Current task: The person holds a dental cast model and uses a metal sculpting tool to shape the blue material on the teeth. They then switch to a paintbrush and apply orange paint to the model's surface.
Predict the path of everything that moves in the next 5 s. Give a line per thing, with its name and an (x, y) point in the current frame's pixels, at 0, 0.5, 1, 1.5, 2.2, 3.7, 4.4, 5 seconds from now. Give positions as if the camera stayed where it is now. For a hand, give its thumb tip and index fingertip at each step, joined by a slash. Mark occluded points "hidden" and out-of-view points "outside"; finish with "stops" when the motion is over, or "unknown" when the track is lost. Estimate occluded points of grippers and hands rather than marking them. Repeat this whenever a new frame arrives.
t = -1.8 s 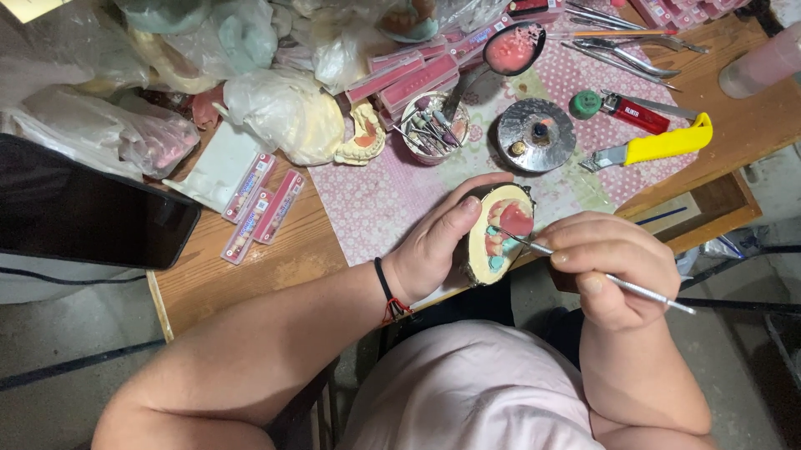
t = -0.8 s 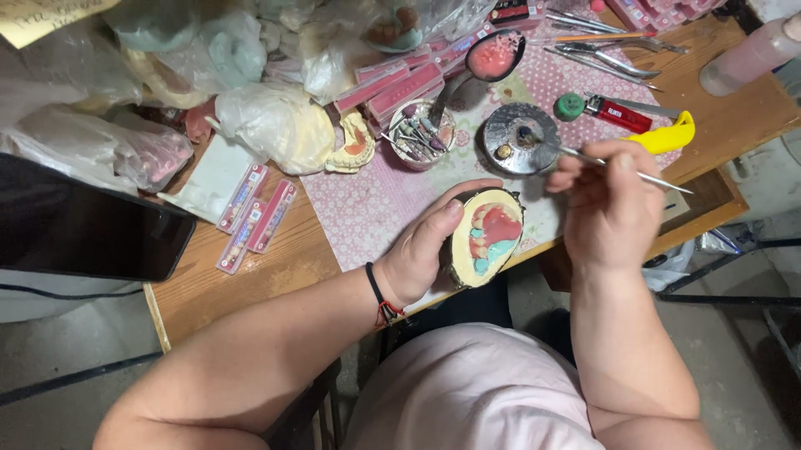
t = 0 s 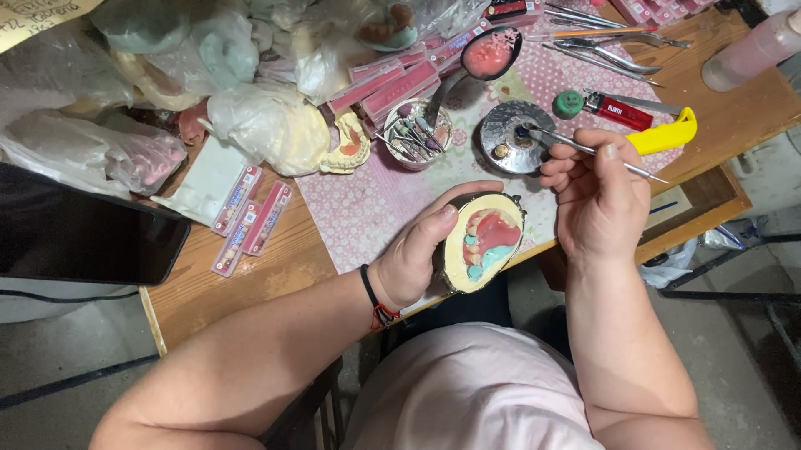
metal sculpting tool: (596, 154) (596, 156) (596, 155) (597, 155) (569, 279) (566, 245) (566, 250) (577, 263)
left hand: (457, 213)/(500, 185) (459, 215)/(503, 188) (458, 212)/(502, 186) (460, 214)/(502, 188) (461, 213)/(500, 191) (460, 219)/(505, 192) (464, 222)/(507, 194) (468, 231)/(510, 199)
right hand: (610, 149)/(584, 136) (611, 150)/(585, 137) (611, 150)/(584, 138) (609, 152)/(586, 138) (557, 284)/(537, 269) (575, 248)/(555, 237) (577, 249)/(555, 241) (581, 260)/(553, 254)

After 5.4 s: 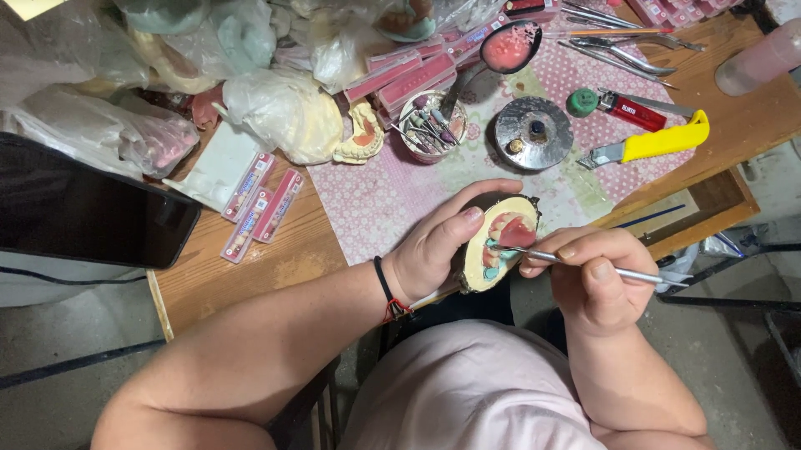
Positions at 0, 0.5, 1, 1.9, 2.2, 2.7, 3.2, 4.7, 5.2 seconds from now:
dental cast in metal flask: (498, 243) (497, 243) (500, 229) (493, 209) (495, 208) (499, 207) (499, 209) (507, 222) (509, 227)
metal sculpting tool: (588, 265) (603, 250) (612, 147) (607, 148) (611, 150) (652, 254) (631, 271) (645, 230) (632, 222)
left hand: (483, 223)/(524, 192) (483, 215)/(517, 187) (477, 212)/(502, 168) (482, 234)/(469, 142) (497, 240)/(480, 142) (505, 240)/(485, 153) (512, 246)/(492, 157) (514, 254)/(507, 166) (511, 252)/(512, 170)
right hand: (590, 264)/(564, 258) (596, 245)/(574, 244) (618, 136)/(602, 134) (612, 143)/(596, 131) (614, 143)/(598, 132) (644, 253)/(617, 240) (610, 266)/(594, 251) (638, 234)/(613, 226) (634, 224)/(609, 222)

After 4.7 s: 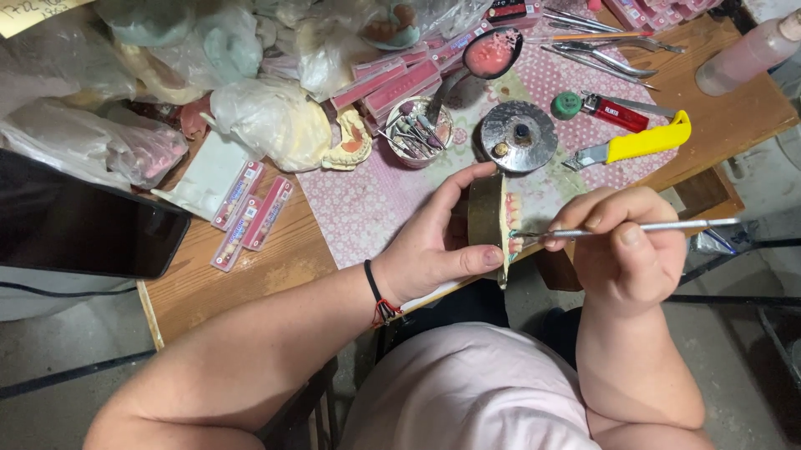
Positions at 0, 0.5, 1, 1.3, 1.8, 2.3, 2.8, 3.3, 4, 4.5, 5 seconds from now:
dental cast in metal flask: (493, 224) (496, 228) (494, 228) (495, 230) (495, 229) (494, 229) (496, 231) (493, 225) (485, 223) (476, 228) (476, 224)
metal sculpting tool: (627, 229) (614, 221) (627, 260) (632, 267) (635, 245) (606, 220) (602, 217) (613, 157) (589, 150) (592, 154) (591, 157)
left hand: (499, 255)/(492, 168) (497, 253)/(498, 172) (497, 253)/(497, 173) (497, 254)/(497, 175) (498, 251)/(497, 174) (495, 250)/(497, 177) (496, 251)/(499, 179) (482, 237)/(487, 167) (438, 200)/(488, 161) (419, 185)/(497, 173) (419, 182)/(489, 180)
right hand: (620, 233)/(597, 225) (615, 223)/(592, 221) (613, 265)/(597, 254) (616, 270)/(603, 260) (627, 249)/(608, 239) (609, 221)/(588, 219) (608, 212)/(585, 216) (610, 145)/(588, 139) (594, 146)/(573, 132) (604, 152)/(582, 133) (602, 154)/(579, 136)

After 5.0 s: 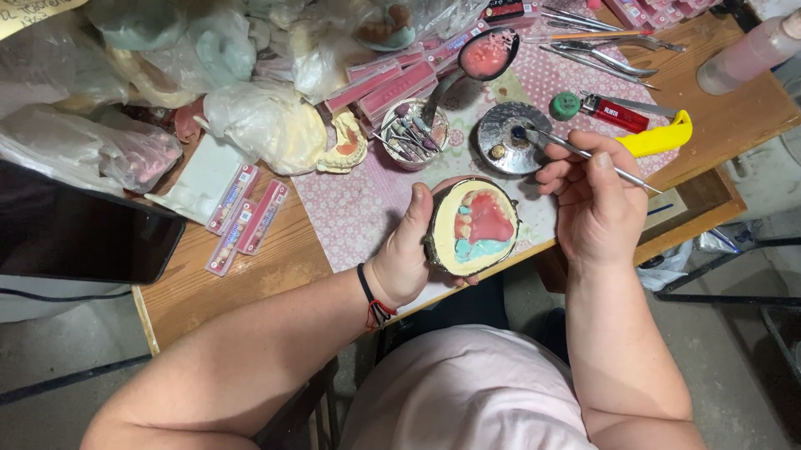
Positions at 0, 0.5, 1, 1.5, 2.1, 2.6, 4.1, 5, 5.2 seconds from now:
metal sculpting tool: (592, 159) (593, 159) (593, 159) (592, 159) (591, 159) (598, 164) (569, 265) stops
left hand: (417, 185)/(488, 183) (422, 185)/(489, 187) (427, 185)/(492, 189) (432, 185)/(491, 188) (434, 186)/(492, 186) (433, 186)/(495, 195) (436, 187)/(495, 198) (436, 189)/(493, 183) (434, 188)/(492, 181)
right hand: (602, 155)/(579, 137) (602, 156)/(580, 136) (601, 156)/(579, 137) (600, 157)/(578, 136) (598, 156)/(576, 136) (602, 158)/(585, 145) (564, 271)/(546, 259) (570, 267)/(543, 258) (576, 264)/(549, 258)

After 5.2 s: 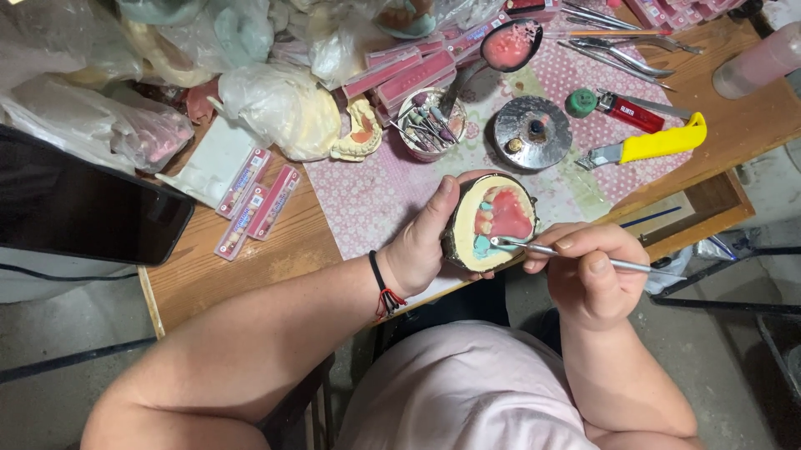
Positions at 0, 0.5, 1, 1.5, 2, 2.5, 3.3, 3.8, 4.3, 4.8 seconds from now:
metal sculpting tool: (586, 259) (584, 261) (577, 266) (577, 265) (578, 266) (581, 265) (610, 155) (606, 156) (611, 171) (601, 330)
left hand: (453, 176)/(509, 173) (454, 174)/(511, 169) (453, 176)/(509, 174) (456, 175)/(509, 172) (455, 176)/(508, 172) (454, 176)/(511, 174) (447, 171)/(502, 179) (454, 177)/(502, 171) (469, 202)/(494, 163) (485, 244)/(478, 156)
right hand: (591, 259)/(562, 253) (588, 263)/(559, 254) (581, 272)/(555, 262) (578, 271)/(558, 261) (575, 272)/(555, 261) (577, 270)/(558, 262) (616, 145)/(598, 138) (608, 150)/(598, 137) (601, 170)/(603, 154) (579, 331)/(571, 301)

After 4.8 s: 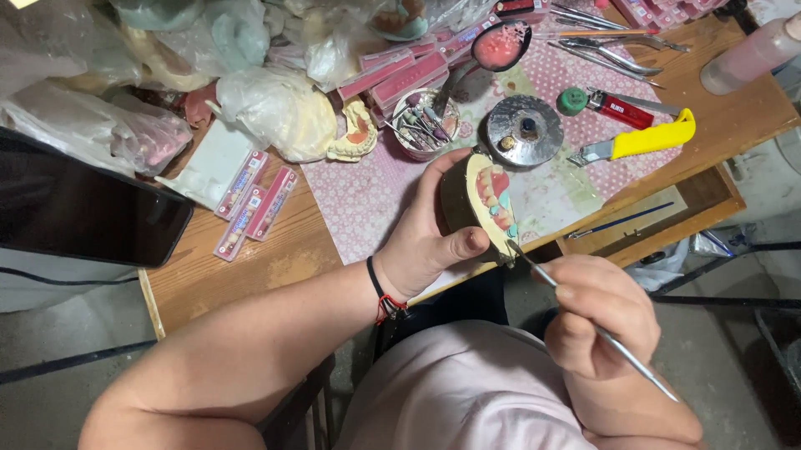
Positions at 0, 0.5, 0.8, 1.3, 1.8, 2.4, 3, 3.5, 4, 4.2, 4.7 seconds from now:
dental cast in metal flask: (482, 206) (481, 207) (482, 207) (486, 213) (491, 223) (496, 230) (494, 231) (495, 233) (491, 232) stops
metal sculpting tool: (593, 321) (571, 319) (565, 315) (619, 237) (597, 235) (590, 234) (605, 258) (608, 268) (621, 254) (620, 249) (633, 240)
left hand: (478, 240)/(470, 155) (489, 243)/(467, 158) (494, 245)/(465, 157) (465, 220)/(481, 168) (466, 223)/(490, 174) (479, 231)/(503, 176) (466, 211)/(500, 189) (469, 205)/(504, 192) (471, 203)/(511, 201) (473, 202)/(506, 192) (459, 193)/(505, 196)
right hand: (571, 322)/(563, 294) (547, 312)/(544, 286) (539, 303)/(534, 281) (620, 239)/(603, 230) (601, 238)/(583, 232) (602, 232)/(576, 231) (601, 267)/(583, 257) (599, 276)/(581, 265) (591, 261)/(569, 253) (581, 257)/(559, 257) (620, 245)/(598, 238)

